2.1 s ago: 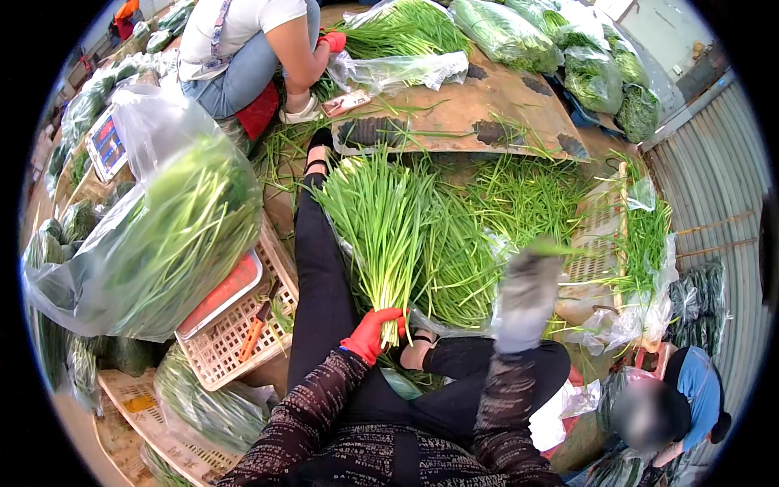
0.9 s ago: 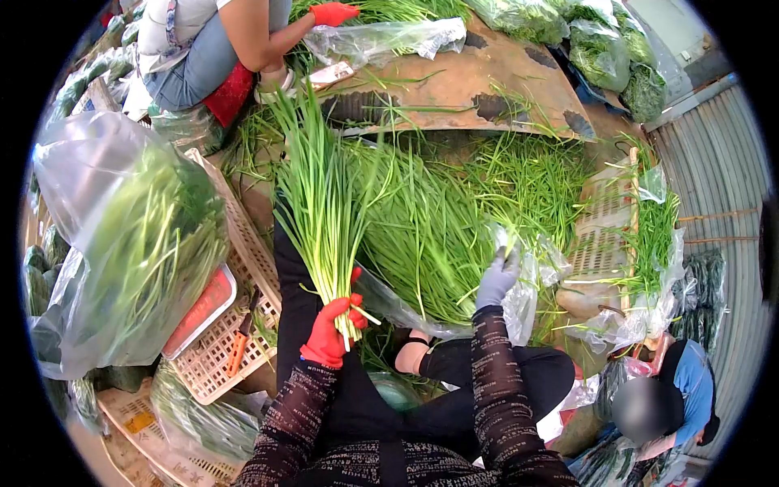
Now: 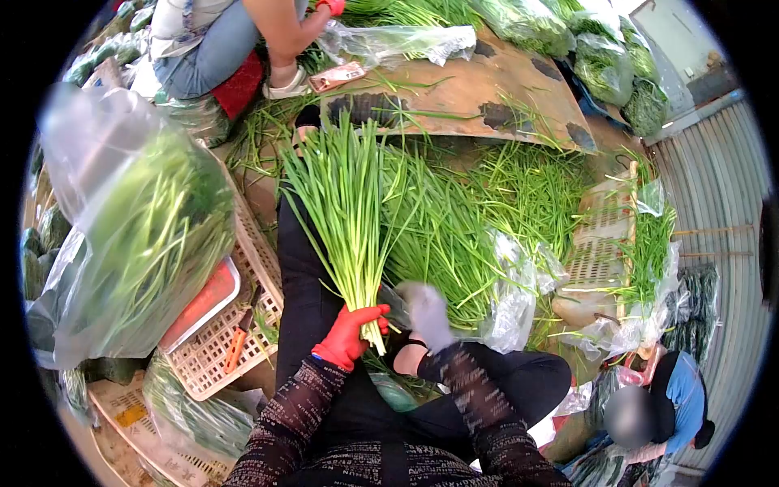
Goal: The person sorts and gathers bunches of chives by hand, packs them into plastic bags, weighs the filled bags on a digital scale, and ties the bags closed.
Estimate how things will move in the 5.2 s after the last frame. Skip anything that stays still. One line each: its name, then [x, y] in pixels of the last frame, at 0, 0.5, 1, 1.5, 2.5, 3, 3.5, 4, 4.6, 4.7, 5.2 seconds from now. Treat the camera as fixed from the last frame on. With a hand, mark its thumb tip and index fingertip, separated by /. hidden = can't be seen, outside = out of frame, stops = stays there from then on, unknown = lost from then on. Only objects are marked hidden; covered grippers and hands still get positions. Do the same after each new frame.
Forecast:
large bunch of chives: [347, 225] [343, 210] [310, 215] [325, 230] [416, 278] [400, 270] outside [76, 281] [104, 302] [133, 287] [125, 251]
clear plastic bag of chives: [140, 241] [140, 241] [140, 241] [140, 241] [140, 241] [140, 241] [123, 289] [122, 357] [125, 358] [147, 307] [164, 248]
small handful of chive stalks: hidden [465, 207] [466, 213] [432, 254] hidden hidden hidden hidden hidden hidden hidden
left hand: [377, 310]/[378, 289] [371, 304]/[372, 278] [328, 299]/[341, 261] [346, 306]/[357, 273] [379, 339]/[376, 304] unknown
right hand: [412, 288]/[410, 283] [489, 248]/[493, 249] [474, 255]/[479, 255] [413, 295]/[419, 296] [399, 308]/[372, 305] [427, 273]/[394, 261] outside/[109, 368] [120, 399]/[119, 384] [86, 348]/[87, 342] [94, 249]/[98, 237] [208, 173]/[189, 156]

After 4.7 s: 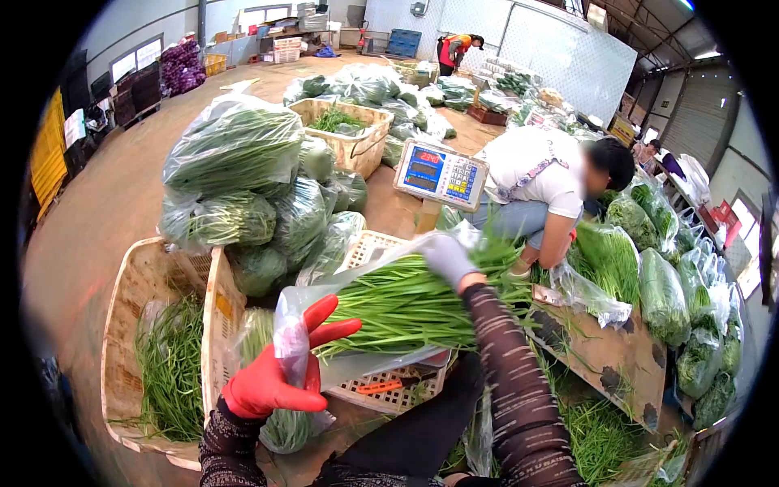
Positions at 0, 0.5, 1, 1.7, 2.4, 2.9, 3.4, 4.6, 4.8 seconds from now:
large bunch of chives: [414, 298] [436, 281] hidden hidden hidden hidden hidden hidden hidden
clear plastic bag of chives: [389, 310] [414, 296] [431, 304] [440, 308] [444, 318] [442, 329] [413, 338] [426, 321] [408, 312]
left hand: [333, 410]/[336, 302] [371, 292]/[361, 274] [365, 252]/[368, 231] [320, 152]/[318, 161] [294, 249]/[265, 218] [418, 262]/[412, 257] [453, 360]/[423, 328] [474, 248]/[469, 250] [459, 305]/[462, 312]
right hand: [420, 254]/[423, 251] [515, 308]/[513, 291] [542, 257]/[555, 259] [576, 247]/[579, 239] [582, 386]/[581, 383] [505, 307]/[494, 283] [518, 408]/[494, 406] [490, 216]/[473, 217] [461, 260]/[443, 254]

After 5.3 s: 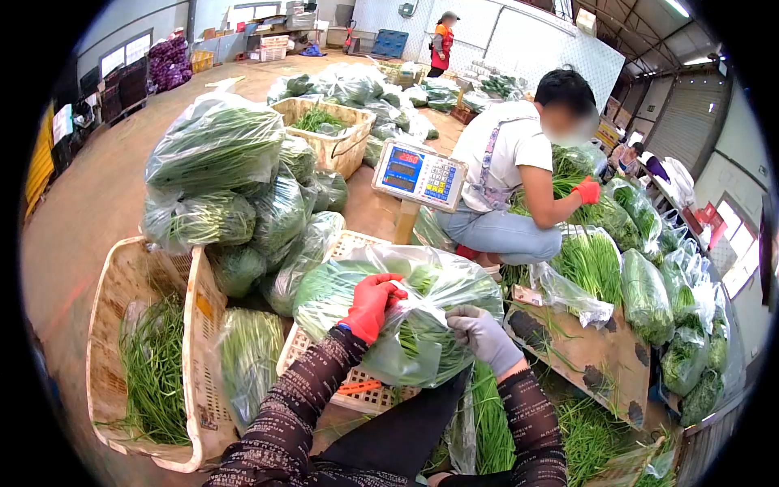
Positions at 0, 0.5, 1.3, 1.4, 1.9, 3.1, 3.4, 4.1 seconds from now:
clear plastic bag of chives: [399, 310] [399, 313] [401, 315] [406, 315] [411, 316] [414, 315] [414, 319] [408, 318]
left hand: [398, 286]/[403, 275] [425, 305]/[450, 289] [440, 345]/[454, 297] [444, 357]/[463, 310] [418, 321]/[421, 293] [417, 330]/[442, 304] [406, 304]/[405, 284] [391, 300]/[403, 269]
right hand: [451, 320]/[447, 314] [464, 290]/[457, 285] [455, 314]/[438, 305] [451, 318]/[432, 308] [443, 324]/[438, 300] [433, 318]/[429, 312] [426, 330]/[428, 318] [429, 347]/[430, 332]

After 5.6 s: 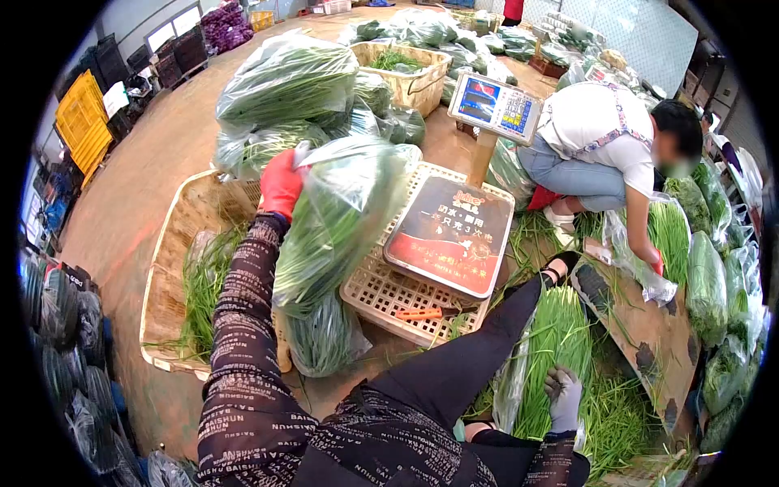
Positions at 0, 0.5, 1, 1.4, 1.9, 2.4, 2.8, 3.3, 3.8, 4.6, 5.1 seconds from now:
clear plastic bag of chives: [338, 219] [386, 226] hidden hidden hidden hidden hidden hidden hidden hidden hidden
left hand: [303, 167]/[296, 160] [453, 258]/[465, 230] [525, 396]/[534, 395] [521, 398]/[527, 395] [532, 366]/[535, 363] [555, 373]/[557, 371] [555, 361]/[558, 360] [564, 359]/[570, 356] [540, 347]/[546, 344] [566, 364]/[568, 359] [565, 371]/[567, 367]
right hand: [561, 372]/[558, 367] [608, 464]/[613, 458] outside outside outside outside unknown

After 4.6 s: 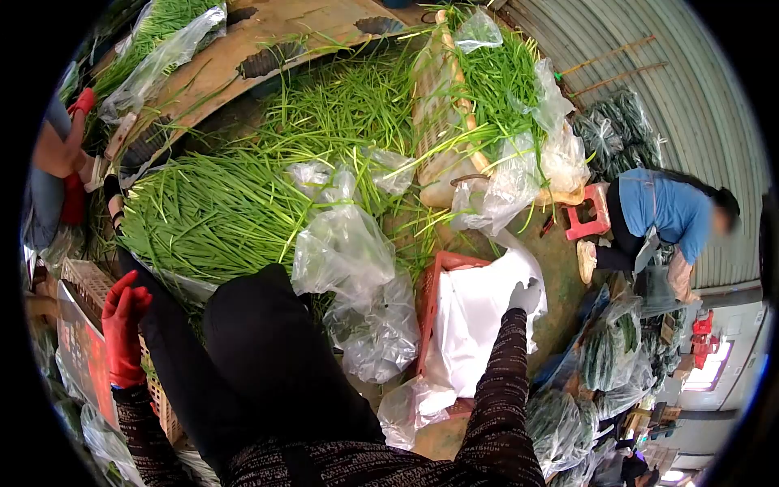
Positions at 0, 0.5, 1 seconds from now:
empty white plastic bag: [484, 310] [484, 310] [471, 301]
left hand: [126, 290]/[130, 274] [139, 282]/[143, 269] [246, 392]/[244, 326]
right hand: [518, 285]/[529, 282] [488, 287]/[500, 279] [431, 334]/[431, 315]

